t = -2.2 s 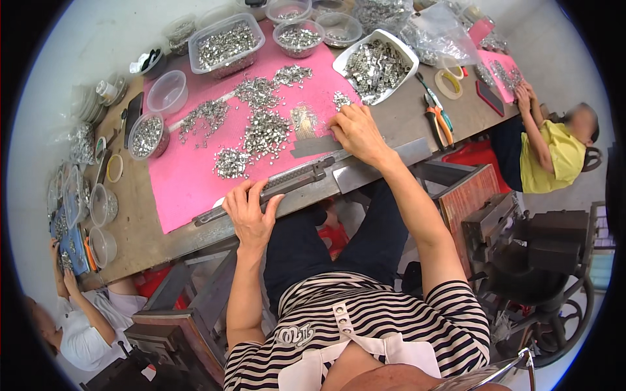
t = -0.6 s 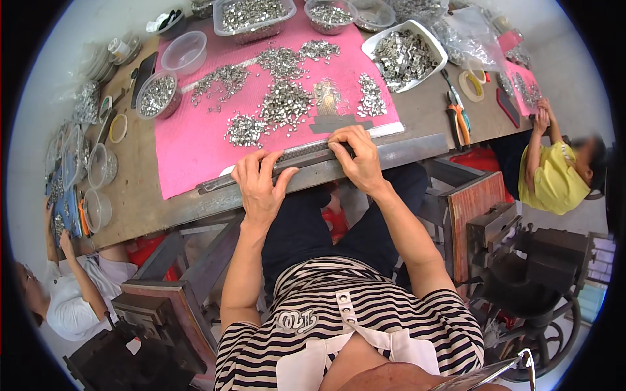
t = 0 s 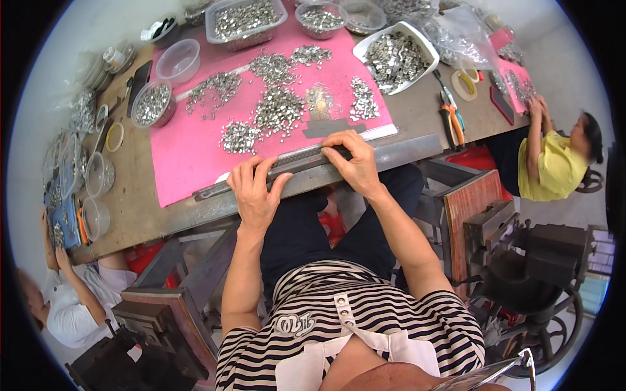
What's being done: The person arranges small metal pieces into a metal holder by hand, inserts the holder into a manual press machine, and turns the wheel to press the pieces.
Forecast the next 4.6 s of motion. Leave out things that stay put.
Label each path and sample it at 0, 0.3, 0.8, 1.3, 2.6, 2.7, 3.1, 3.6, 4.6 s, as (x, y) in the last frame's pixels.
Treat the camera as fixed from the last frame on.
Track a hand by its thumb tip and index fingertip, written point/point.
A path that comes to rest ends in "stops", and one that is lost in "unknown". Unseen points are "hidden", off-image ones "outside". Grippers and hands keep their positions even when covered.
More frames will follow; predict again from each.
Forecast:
left hand: (289, 176)/(273, 158) (289, 173)/(275, 156) (344, 114)/(342, 109) (346, 113)/(344, 111) (311, 156)/(311, 151) (312, 155)/(312, 151) (290, 169)/(279, 156) (290, 176)/(273, 160) (291, 177)/(274, 161)
right hand: (325, 151)/(326, 146) (350, 136)/(352, 131) (371, 126)/(373, 121) (368, 116)/(368, 111) (334, 132)/(337, 130) (334, 132)/(336, 130) (320, 156)/(323, 151) (319, 153)/(319, 147) (348, 102)/(354, 103)

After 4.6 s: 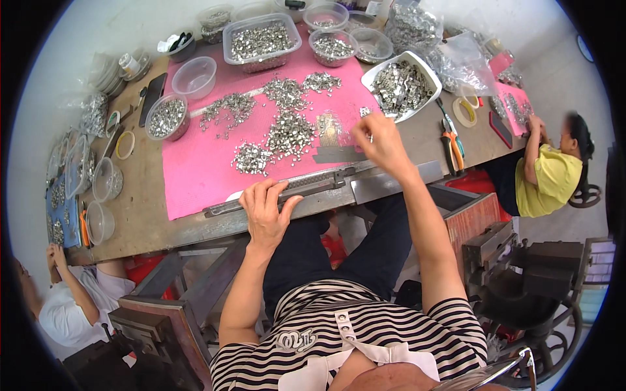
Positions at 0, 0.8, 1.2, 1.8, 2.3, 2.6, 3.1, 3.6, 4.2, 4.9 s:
left hand: (299, 199)/(284, 183) (300, 198)/(284, 181) (301, 198)/(286, 181) (290, 196)/(275, 178) (267, 165)/(251, 147) (255, 160)/(243, 149) (268, 166)/(267, 161) (264, 171)/(262, 168) (284, 187)/(282, 185) (271, 170)/(267, 167)
right hand: (356, 129)/(361, 130) (350, 158)/(351, 153) (328, 182)/(326, 177) (322, 179)/(321, 170) (330, 172)/(330, 168) (309, 166)/(306, 162) (280, 159)/(280, 156) (282, 159)/(280, 157) (298, 172)/(299, 169) (296, 173)/(294, 168)

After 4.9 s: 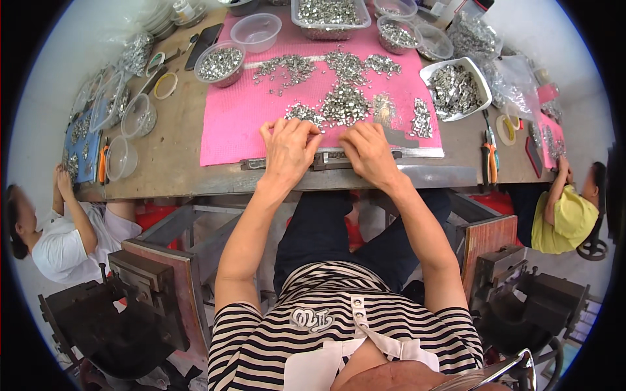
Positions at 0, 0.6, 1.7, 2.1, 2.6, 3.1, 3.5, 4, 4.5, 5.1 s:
left hand: (318, 137)/(314, 133) (326, 147)/(325, 142) (334, 157)/(333, 150) (337, 156)/(333, 148) (333, 148)/(326, 141) (323, 133)/(319, 130) (322, 132)/(319, 128) (318, 134)/(318, 129) (343, 159)/(342, 153) (348, 157)/(345, 144)
right hand: (342, 145)/(342, 140) (341, 132)/(345, 128) (350, 142)/(353, 139) (350, 159)/(352, 154) (346, 133)/(346, 130) (348, 137)/(347, 133) (350, 137)/(349, 133) (346, 138)/(345, 134) (357, 158)/(360, 152) (357, 140)/(354, 135)

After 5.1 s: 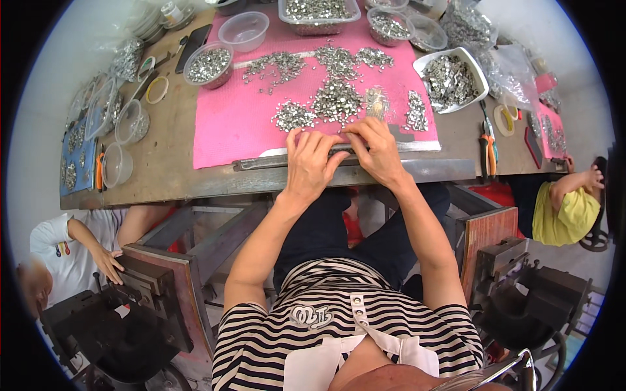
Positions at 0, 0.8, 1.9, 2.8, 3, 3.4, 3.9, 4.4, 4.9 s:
left hand: (342, 153)/(338, 141) (302, 136)/(301, 131) (306, 133)/(306, 130) (310, 137)/(308, 119) (320, 151)/(314, 129) (306, 134)/(304, 131) (316, 134)/(314, 131) (346, 151)/(347, 147) (347, 153)/(349, 148)
right hand: (351, 136)/(347, 130) (319, 124)/(322, 121) (371, 130)/(367, 128) (367, 135)/(364, 132) (367, 135)/(366, 131) (371, 130)/(372, 127) (356, 152)/(359, 148) (373, 148)/(372, 143) (380, 147)/(379, 141)

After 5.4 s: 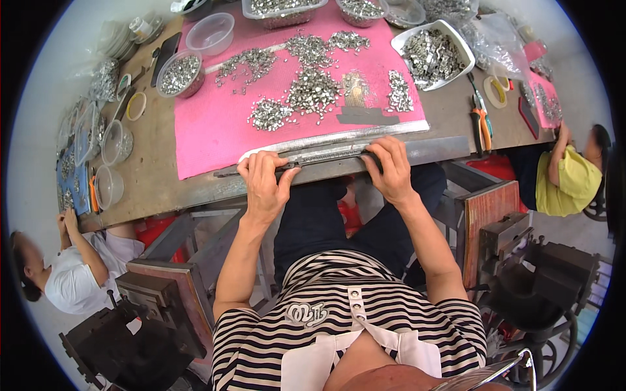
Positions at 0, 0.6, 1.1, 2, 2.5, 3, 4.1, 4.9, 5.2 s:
left hand: (297, 169)/(285, 159) (293, 162)/(281, 152) (322, 138)/(321, 115) (312, 121)/(311, 117) (310, 127)/(305, 123) (307, 128)/(305, 124) (315, 147)/(305, 136) (306, 149)/(305, 142) (310, 149)/(309, 143)
right hand: (365, 154)/(370, 144) (368, 146)/(370, 136) (334, 118)/(335, 112) (340, 120)/(340, 114) (333, 124)/(336, 120) (326, 122)/(328, 117) (321, 123)/(322, 119) (323, 136)/(324, 132) (328, 113)/(332, 112)

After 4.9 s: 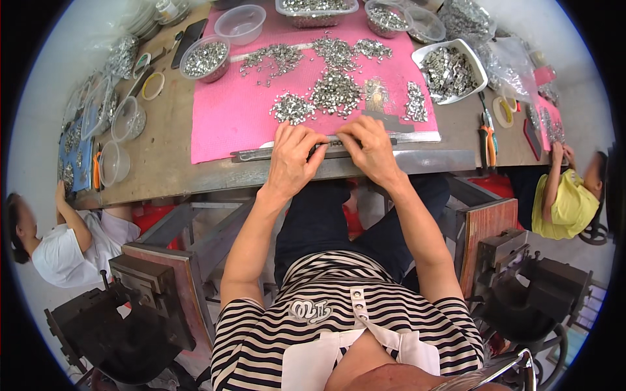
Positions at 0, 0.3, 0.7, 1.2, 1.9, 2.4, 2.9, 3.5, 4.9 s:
left hand: (323, 147)/(323, 140) (327, 148)/(327, 141) (327, 147)/(327, 142) (319, 141)/(319, 137) (329, 144)/(321, 136) (326, 142)/(322, 135) (336, 119)/(336, 99) (337, 131)/(340, 112) (343, 144)/(340, 139)
right hand: (341, 136)/(342, 133) (346, 115)/(351, 115) (343, 139)/(346, 136) (352, 124)/(348, 114) (354, 119)/(353, 115) (345, 139)/(347, 136) (345, 141)/(347, 139) (353, 133)/(350, 126) (354, 126)/(357, 124)

